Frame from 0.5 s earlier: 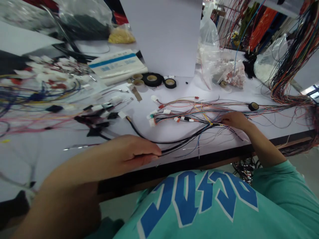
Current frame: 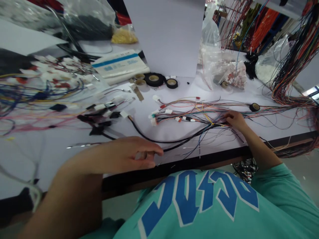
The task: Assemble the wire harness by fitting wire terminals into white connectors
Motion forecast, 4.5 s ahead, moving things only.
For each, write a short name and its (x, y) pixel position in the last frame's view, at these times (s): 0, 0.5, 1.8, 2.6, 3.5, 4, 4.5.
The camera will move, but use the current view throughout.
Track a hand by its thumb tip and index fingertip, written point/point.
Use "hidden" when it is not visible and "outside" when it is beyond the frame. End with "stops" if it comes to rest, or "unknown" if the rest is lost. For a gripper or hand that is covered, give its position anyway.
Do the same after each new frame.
multicolored wire harness with white connectors: (207, 123) (208, 124) (209, 125) (215, 125) stops
left hand: (154, 160)/(161, 158) (174, 148)/(175, 145) unknown
right hand: (226, 119)/(223, 119) (227, 113)/(227, 113) (268, 97)/(273, 101) (232, 120)/(232, 119) (228, 120)/(230, 120) (230, 124)/(231, 123) (232, 129)/(229, 127)

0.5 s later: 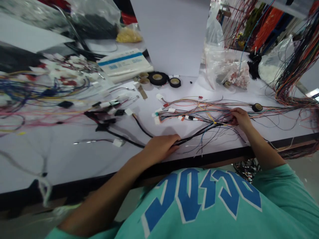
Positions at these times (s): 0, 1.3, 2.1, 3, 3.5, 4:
multicolored wire harness with white connectors: (210, 123) (211, 125) (217, 125) stops
right hand: (229, 113)/(229, 113) (271, 98)/(276, 102) (235, 120)/(234, 119) (230, 120)/(232, 120) (232, 124)/(233, 123) (234, 129)/(231, 127)

